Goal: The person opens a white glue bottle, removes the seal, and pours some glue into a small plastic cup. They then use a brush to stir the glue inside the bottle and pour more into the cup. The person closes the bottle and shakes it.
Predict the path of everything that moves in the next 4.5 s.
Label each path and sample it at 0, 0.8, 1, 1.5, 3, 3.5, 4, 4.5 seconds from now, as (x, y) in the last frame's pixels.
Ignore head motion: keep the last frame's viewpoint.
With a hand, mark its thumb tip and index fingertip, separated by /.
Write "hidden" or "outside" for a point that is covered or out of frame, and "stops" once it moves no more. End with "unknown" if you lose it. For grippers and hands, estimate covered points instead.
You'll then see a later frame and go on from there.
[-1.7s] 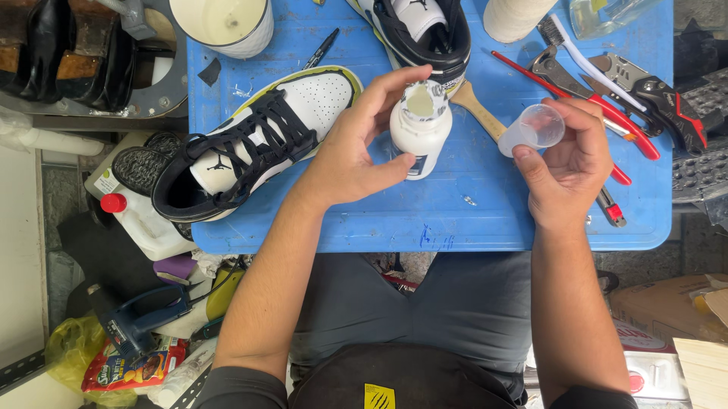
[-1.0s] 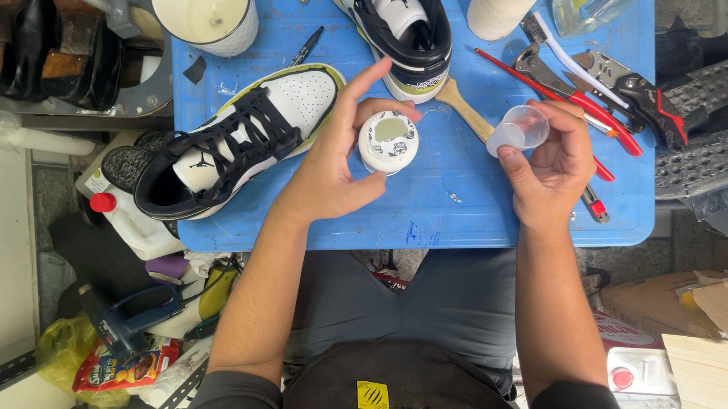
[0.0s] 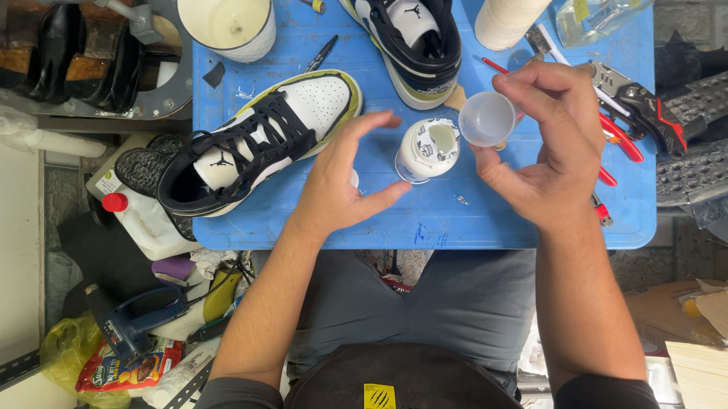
small clear plastic cup: (488, 119) (482, 117) (483, 116) (484, 118) (515, 108) stops
left hand: (403, 188)/(383, 117) (347, 156)/(341, 155) (347, 156)/(342, 156) (347, 156)/(341, 156) (453, 183)/(441, 121) (452, 175)/(433, 119) (453, 185)/(430, 122) (448, 184)/(423, 127)
right hand: (475, 139)/(500, 83) (462, 143)/(470, 88) (466, 143)/(467, 89) (473, 145)/(454, 103) (554, 192)/(571, 158) (570, 283)/(547, 255) (497, 294)/(530, 258) (406, 202)/(435, 130)

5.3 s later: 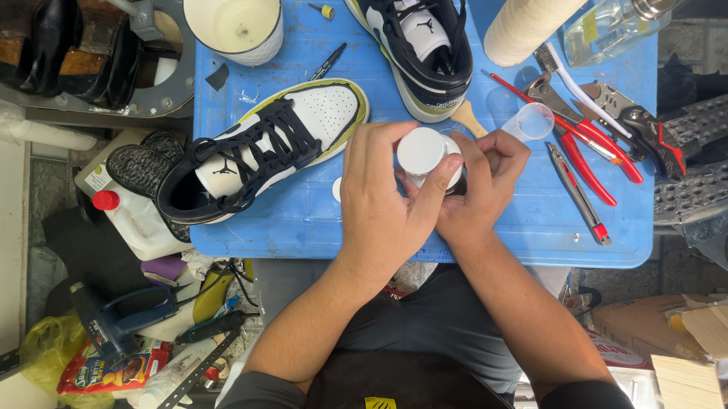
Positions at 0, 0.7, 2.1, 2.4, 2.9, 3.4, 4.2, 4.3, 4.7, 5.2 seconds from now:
white plastic bottle with dark label: (437, 168) (431, 173) (627, 143) (660, 182) (541, 168) (580, 167) (464, 191) (553, 188) (553, 182) (529, 179)
white screw cap: (421, 151) (426, 158) hidden hidden (631, 150) (692, 163) (533, 159) (647, 185) (650, 175) (624, 168)
left hand: (459, 163)/(414, 133) (427, 176)/(437, 143) (355, 163)/(348, 161) (357, 170)/(352, 173) (360, 174)/(354, 174) (366, 172)/(358, 172) (363, 180)/(355, 180) stops
right hand: (406, 167)/(459, 133) (401, 176)/(447, 138) (579, 193)/(703, 133) (610, 198)/(727, 168) (542, 182)/(677, 165) (519, 176)/(665, 172) (462, 196)/(559, 148) (507, 187)/(633, 163) (546, 185)/(603, 142) (501, 179)/(612, 152)

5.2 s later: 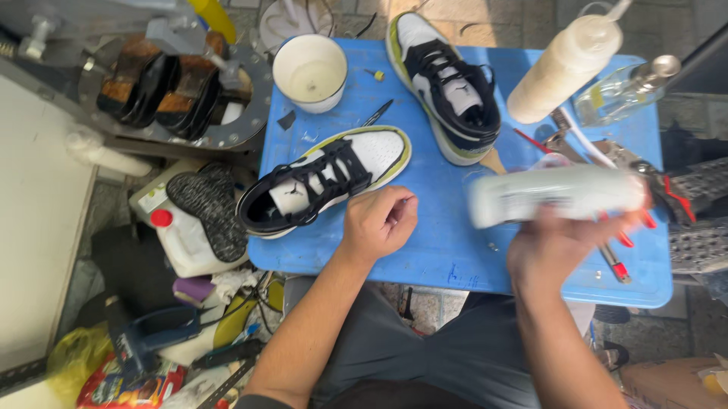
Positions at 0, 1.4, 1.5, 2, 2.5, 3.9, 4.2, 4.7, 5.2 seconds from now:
white plastic bottle with dark label: (555, 195) (473, 199) (474, 198) (472, 196) (522, 190) (427, 229) (411, 215) (395, 225) (422, 225)
white screw cap: (631, 192) (517, 162) (519, 162) (512, 156) (576, 155) (426, 168) (461, 209) (435, 193) (465, 199)
left hand: (414, 200)/(408, 200) (449, 243)/(432, 195) (447, 241)/(433, 196) (445, 242)/(437, 202) (394, 203)/(398, 187) (426, 274)/(381, 162) (370, 208)/(421, 176) (365, 236)/(406, 164) (357, 234)/(434, 166)
right hand: (530, 200)/(620, 181) (473, 225)/(524, 151) (457, 243)/(539, 152) (419, 248)/(541, 160) (465, 242)/(570, 178) (581, 229)/(563, 215) (558, 229)/(550, 219) (543, 228)/(540, 222) (537, 231)/(538, 224)

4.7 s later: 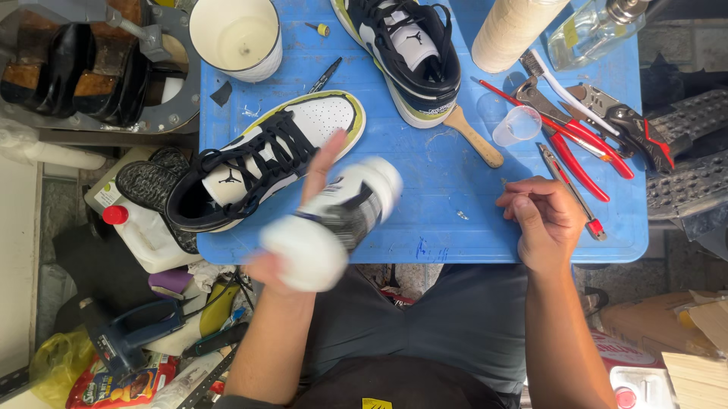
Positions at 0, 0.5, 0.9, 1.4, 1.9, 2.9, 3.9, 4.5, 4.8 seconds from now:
white plastic bottle with dark label: (336, 222) (371, 215) (360, 216) (376, 228) (364, 229) (397, 205) (380, 186) stops
white screw cap: (381, 178) (418, 182) (397, 169) (435, 190) (441, 201) (399, 154) (399, 133) stops
left hand: (287, 248)/(351, 140) (279, 244)/(387, 138) (251, 253)/(377, 145) (310, 246)/(396, 132) (284, 237)/(370, 130) (391, 232)/(347, 133) (369, 226)/(334, 121) (374, 233)/(331, 125) (377, 233)/(332, 126)
right hand: (520, 196)/(517, 188) (512, 201)/(513, 192) (551, 288)/(528, 273) (572, 268)/(567, 264) (563, 274)/(561, 260) (524, 279)/(572, 280) (636, 269)/(638, 245) (608, 256)/(613, 231) (608, 260)/(609, 238)

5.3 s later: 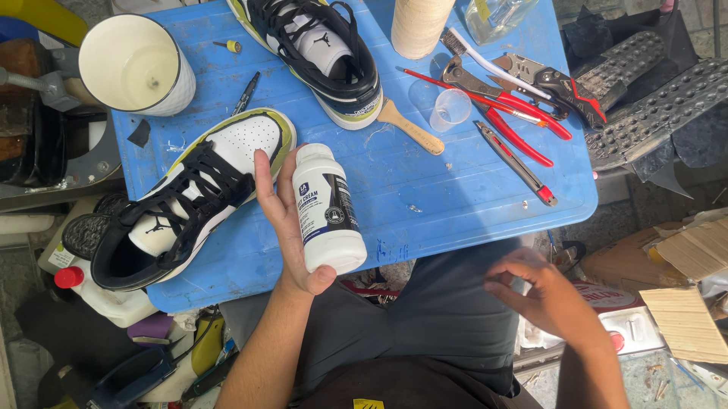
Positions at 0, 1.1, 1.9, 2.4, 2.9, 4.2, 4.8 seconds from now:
white plastic bottle with dark label: (325, 210) (447, 141) (664, 301) (664, 301) (664, 301) (321, 170) (380, 184)
white screw cap: (314, 155) (450, 117) hidden hidden (650, 212) (321, 166) (389, 176)
crumpled white rag: (120, 354) (120, 354) (120, 354) (307, 175) (376, 307) (496, 216) hidden
left hand: (330, 263)/(253, 157) (436, 167)/(491, 169) (335, 102)/(332, 95) (327, 169)/(310, 170) (378, 300)/(373, 282) (353, 190)/(288, 138) (393, 217)/(357, 153)
right hand: (483, 286)/(480, 269) (504, 347)/(490, 322) (427, 277)/(424, 266) (415, 301)/(408, 286) (367, 326)/(392, 272) (490, 223)/(508, 209) (531, 287)/(531, 256)

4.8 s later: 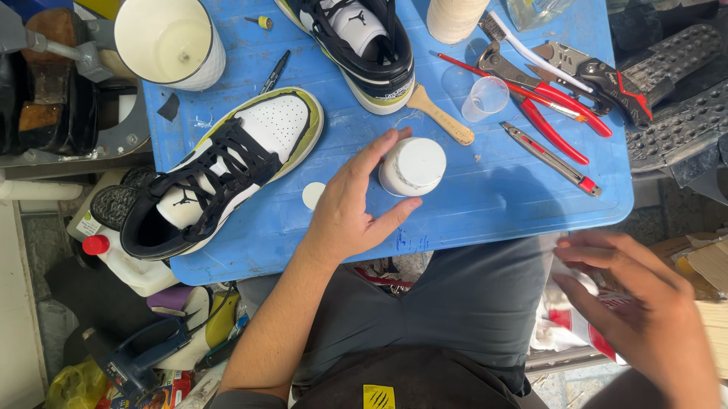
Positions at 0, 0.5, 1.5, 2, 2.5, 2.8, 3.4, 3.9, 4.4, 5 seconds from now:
white plastic bottle with dark label: (408, 169) (419, 183) (433, 197) (433, 184) (410, 168) (413, 163) (435, 165) (452, 169) stops
white screw cap: (420, 161) (433, 138) (444, 153) (449, 141) (419, 135) (433, 154) (442, 156) (459, 162) (457, 159) (454, 157)
left hand: (422, 203)/(392, 132) (415, 217)/(362, 103) (338, 180)/(318, 137) (339, 183)/(326, 156) (405, 216)/(379, 138) (403, 203)/(374, 111) (456, 201)/(463, 118) (471, 201)/(476, 127) (475, 178)/(445, 145) (472, 190)/(480, 137)
right hand: (563, 286)/(567, 254) (423, 256)/(469, 125) (409, 259)/(431, 210) (401, 247)/(412, 206) (392, 223)/(405, 202) (399, 211)/(424, 125) (397, 185)/(430, 145) (425, 172)/(445, 152) (430, 173)/(452, 147) (433, 169)/(449, 150)

